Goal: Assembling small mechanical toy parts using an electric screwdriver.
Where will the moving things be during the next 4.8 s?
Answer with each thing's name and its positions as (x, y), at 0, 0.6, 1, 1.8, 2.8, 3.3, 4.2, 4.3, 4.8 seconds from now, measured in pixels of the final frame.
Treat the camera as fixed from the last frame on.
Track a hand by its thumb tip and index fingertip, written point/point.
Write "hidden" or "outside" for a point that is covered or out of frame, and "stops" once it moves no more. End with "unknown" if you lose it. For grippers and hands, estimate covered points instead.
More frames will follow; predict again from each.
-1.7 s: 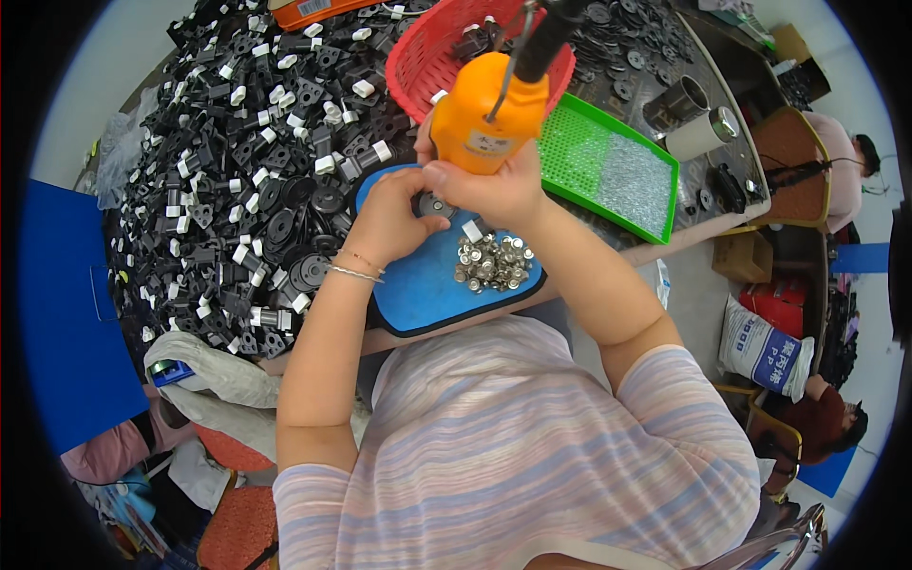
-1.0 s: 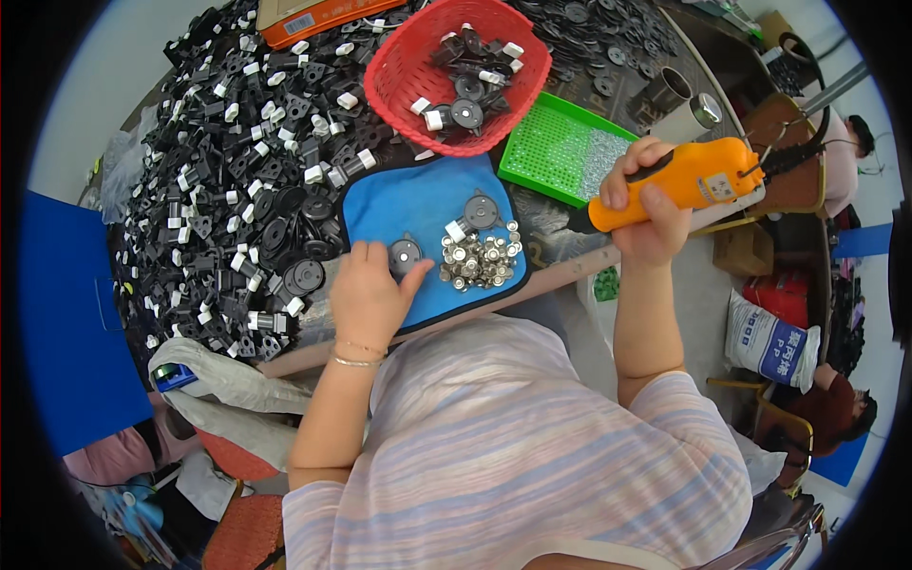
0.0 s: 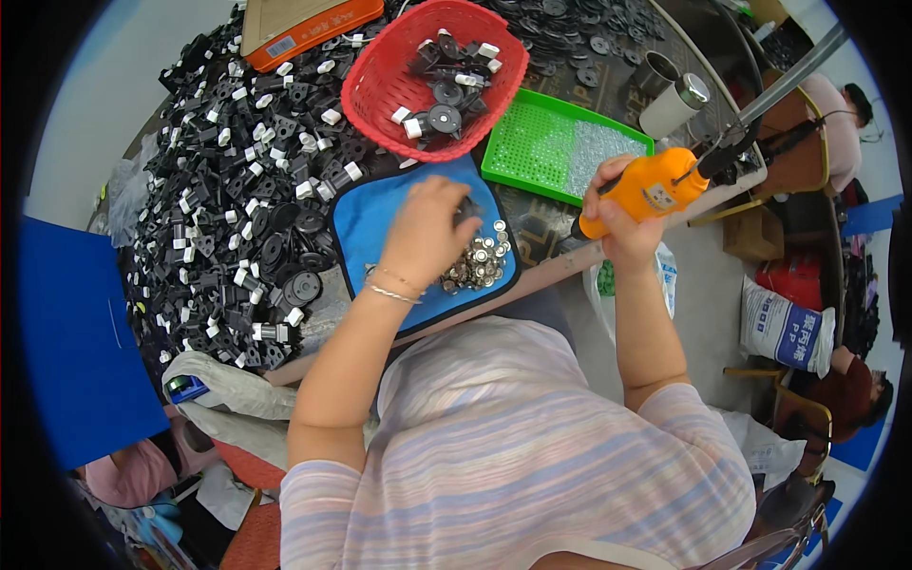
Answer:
orange electric screwdriver: (644, 192) (656, 148) (568, 91) (564, 86) (425, 151) (573, 88) (560, 75) (560, 73) (478, 169)
round dark gray toy part with white tip: (465, 214) (399, 229) (410, 243) (408, 238) stops
left hand: (474, 224)/(463, 196) (413, 242)/(391, 205) (422, 260)/(402, 221) (417, 258)/(400, 220) (426, 256)/(411, 220) stops
right hand: (595, 206)/(610, 171) (595, 141)/(615, 113) (517, 98)/(535, 70) (512, 90)/(530, 70) (371, 204)/(372, 167) (499, 110)/(507, 74) (515, 78)/(525, 64) (514, 77)/(524, 62) (403, 220)/(413, 174)

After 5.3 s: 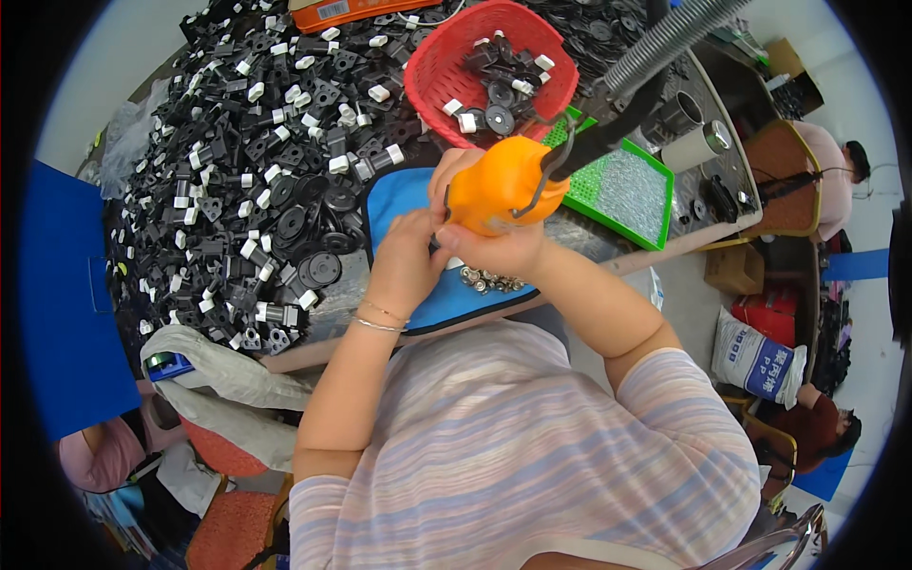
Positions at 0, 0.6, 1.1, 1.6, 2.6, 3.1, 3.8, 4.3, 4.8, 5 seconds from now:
orange electric screwdriver: (503, 190) (675, 142) (648, 125) (623, 112) (502, 203) (528, 200) (544, 220) (541, 223) (511, 203) (502, 213)
left hand: (448, 245)/(444, 220) (450, 250)/(439, 212) (450, 252)/(441, 213) (455, 253)/(441, 210) (432, 290)/(419, 245) (438, 284)/(421, 241) (431, 272)/(425, 269) (434, 273)/(427, 273) (440, 283)/(416, 243) (438, 283)/(418, 248)
right hand: (438, 236)/(441, 206) (634, 123)/(653, 110) unknown

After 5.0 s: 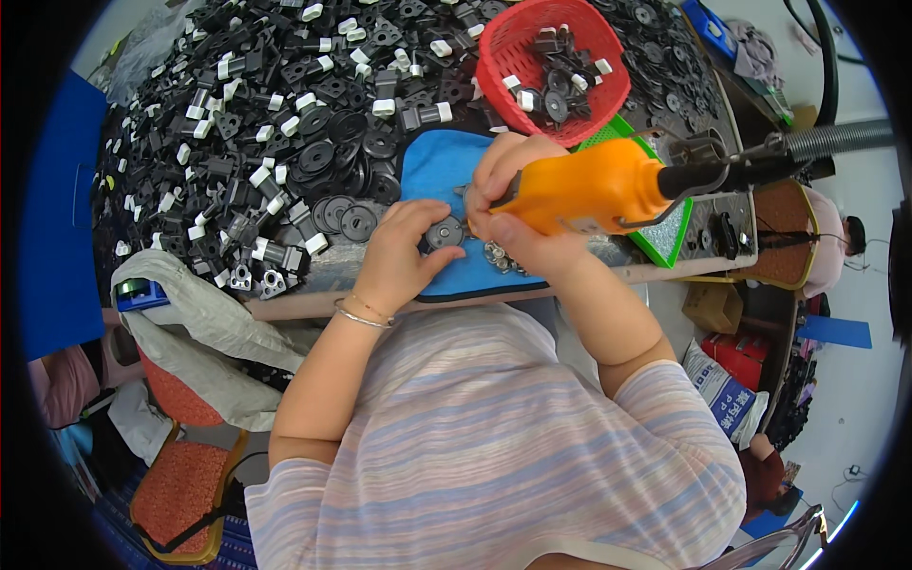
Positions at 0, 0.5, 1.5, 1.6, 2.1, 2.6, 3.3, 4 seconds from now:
orange electric screwdriver: (577, 191) (718, 190) (677, 141) (677, 138) (685, 190) (576, 213) (597, 195) (698, 238)
round dark gray toy part with white tip: (443, 234) (438, 235) (437, 234) (438, 234) (442, 234) (444, 234) (447, 233) (515, 139)
round dark gray toy part with white tip: (466, 195) (466, 195) (466, 195) (466, 195) (466, 195) hidden hidden (524, 165)
left hand: (457, 254)/(444, 213) (450, 256)/(435, 216) (448, 253)/(433, 216) (449, 254)/(434, 216) (449, 256)/(442, 211) (453, 258)/(447, 212) (454, 253)/(447, 212) (535, 157)/(517, 103)
right hand: (478, 225)/(489, 184) (676, 186)/(686, 149) (640, 122)/(656, 112) (641, 121)/(654, 112) (651, 195)/(646, 158) (474, 253)/(478, 206) (520, 258)/(511, 196) (671, 232)/(680, 211)

